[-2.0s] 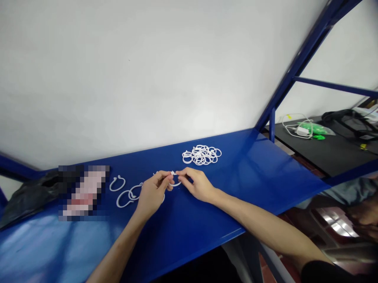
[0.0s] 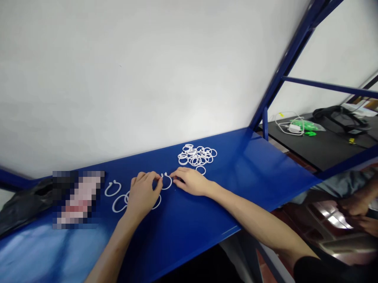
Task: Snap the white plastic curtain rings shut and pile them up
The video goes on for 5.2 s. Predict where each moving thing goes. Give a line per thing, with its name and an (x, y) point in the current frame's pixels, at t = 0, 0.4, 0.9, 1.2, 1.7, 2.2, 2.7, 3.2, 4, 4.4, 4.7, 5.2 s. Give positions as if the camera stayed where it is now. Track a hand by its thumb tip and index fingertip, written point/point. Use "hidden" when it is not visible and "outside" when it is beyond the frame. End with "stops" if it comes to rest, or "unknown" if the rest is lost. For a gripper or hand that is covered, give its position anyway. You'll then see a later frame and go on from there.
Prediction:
white plastic curtain ring: (166, 182) (168, 180) (171, 180) (174, 186) (195, 166) (193, 168) (191, 170) (191, 170) hidden hidden hidden hidden
white plastic curtain ring: (155, 201) (155, 201) (155, 201) (155, 201) (155, 201) (163, 187) (171, 181) (172, 185) (188, 164) (186, 165) stops
white plastic curtain ring: (131, 196) (131, 196) (131, 196) (131, 196) (131, 196) (131, 196) (131, 196) (131, 196) (135, 192) (150, 185) (165, 185) (168, 183)
left hand: (160, 179)/(159, 183) (163, 178)/(161, 181) (167, 178)/(167, 177) (168, 183)/(170, 188) (147, 193)/(155, 186) (160, 182)/(162, 183) (168, 178)/(168, 177) (170, 183)/(172, 182) (138, 187)/(140, 187) (152, 180)/(154, 180) (166, 180)/(164, 176) (169, 179)/(168, 181)
right hand: (174, 181)/(169, 178) (171, 184)/(170, 180) (172, 180)/(170, 177) (175, 184)/(171, 186) (192, 162)/(189, 161) (182, 172)/(179, 168) (174, 180)/(172, 175) (176, 184)/(172, 186) (188, 158)/(187, 153) (177, 173)/(175, 166) (173, 181)/(169, 179) (173, 180)/(171, 181)

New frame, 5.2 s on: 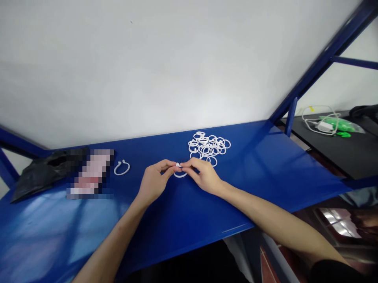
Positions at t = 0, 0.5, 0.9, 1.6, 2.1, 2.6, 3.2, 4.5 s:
white plastic curtain ring: (180, 171) (184, 174) (214, 145) hidden hidden hidden hidden hidden
white plastic curtain ring: (128, 184) (128, 184) (128, 184) (152, 179) (174, 169) (184, 167) (186, 173) (207, 159)
white plastic curtain ring: (122, 167) (122, 167) (122, 167) (122, 167) (122, 167) (122, 167) (122, 167) (159, 158)
left hand: (179, 166)/(178, 168) (180, 170)/(181, 173) (156, 168)/(163, 159) (153, 172)/(156, 167) (171, 164)/(169, 167) (181, 170)/(179, 176) (180, 169)/(181, 174) (163, 164)/(164, 161)
right hand: (183, 168)/(181, 168) (187, 172)/(182, 177) (212, 146)/(209, 147) (218, 145)/(214, 143) (199, 157)/(195, 155) (189, 168)/(187, 165) (188, 171)/(184, 172) (200, 157)/(198, 155)

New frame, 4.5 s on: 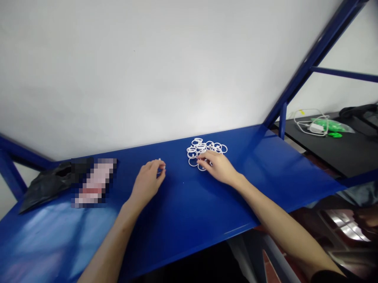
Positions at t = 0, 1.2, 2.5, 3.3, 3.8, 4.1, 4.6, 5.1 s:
white plastic curtain ring: (159, 165) (185, 174) hidden hidden hidden hidden hidden hidden
left hand: (163, 170)/(164, 167) (181, 171)/(183, 170) (165, 168)/(156, 160) stops
right hand: (198, 162)/(196, 161) (187, 171)/(186, 172) (216, 140)/(217, 138) (197, 161)/(200, 145) (198, 159)/(203, 144) (190, 150)/(195, 135) (194, 158)/(197, 145) (195, 159)/(198, 146)

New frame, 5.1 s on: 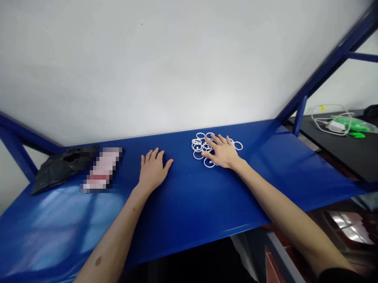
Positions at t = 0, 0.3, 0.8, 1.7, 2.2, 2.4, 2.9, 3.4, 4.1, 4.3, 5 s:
white plastic curtain ring: (198, 154) (198, 154) (198, 154) (198, 154) (195, 157) (190, 157) (185, 164) (159, 154) stops
right hand: (201, 152)/(205, 138) (200, 153)/(203, 138) (201, 153)/(204, 138) (203, 151)/(207, 133) (196, 161)/(196, 163) (192, 165)/(192, 164) (188, 170)/(190, 171) (198, 154)/(195, 143) (197, 155)/(193, 155) (194, 160)/(190, 158) (193, 162)/(193, 166)

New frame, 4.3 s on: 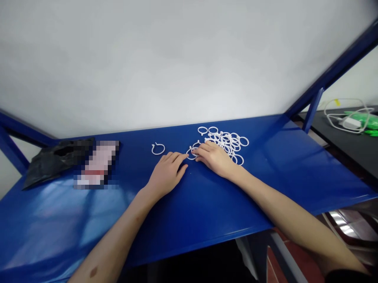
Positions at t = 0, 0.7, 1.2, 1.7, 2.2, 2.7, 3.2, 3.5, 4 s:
pair of white curtain rings: (193, 153) (192, 155) (189, 162) (187, 163) (185, 160) (159, 144) stops
white plastic curtain ring: hidden hidden hidden hidden hidden (210, 157) (208, 156) (219, 158) (219, 158)
left hand: (187, 164)/(189, 156) (186, 164)/(189, 159) (189, 168)/(185, 170) (190, 168)/(186, 172) (186, 165)/(186, 169) (160, 151)/(164, 149) (160, 152)/(158, 149) (159, 154)/(160, 151) (163, 150)/(162, 146)
right hand: (196, 156)/(192, 154) (195, 159)/(195, 162) (192, 166)/(194, 167) (191, 167)/(193, 168) (193, 164)/(194, 166) (208, 150)/(208, 147) (210, 160)/(209, 162) (213, 144)/(211, 145) (211, 145)/(209, 147)

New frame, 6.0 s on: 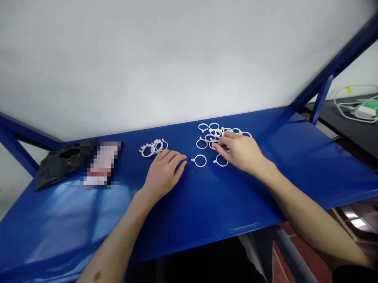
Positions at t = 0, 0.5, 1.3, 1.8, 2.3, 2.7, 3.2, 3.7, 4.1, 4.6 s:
white plastic curtain ring: (200, 160) (192, 163) (197, 165) (199, 163) (190, 161) (154, 145) (149, 148) (149, 148) hidden hidden
white plastic curtain ring: (221, 160) (209, 165) (200, 166) (200, 164) (191, 161) (155, 144) (151, 147) (151, 147) hidden hidden
white plastic curtain ring: hidden hidden hidden hidden (215, 145) (216, 145) (201, 153) (191, 161) (154, 141) (148, 144)
left hand: (185, 162)/(187, 159) (193, 168)/(192, 168) (195, 172)/(195, 167) (198, 173)/(199, 165) (192, 164)/(189, 171) (157, 150)/(157, 149) (187, 163)/(191, 158) (190, 164)/(190, 170) (155, 149)/(163, 144) (176, 155)/(179, 147)
right hand: (215, 144)/(221, 150) (207, 160)/(210, 166) (208, 163)/(201, 159) (200, 168)/(202, 168) (196, 165)/(197, 167) (213, 149)/(215, 145) (205, 157)/(205, 159) (197, 164)/(200, 169) (206, 145)/(201, 135) (206, 145)/(203, 147)

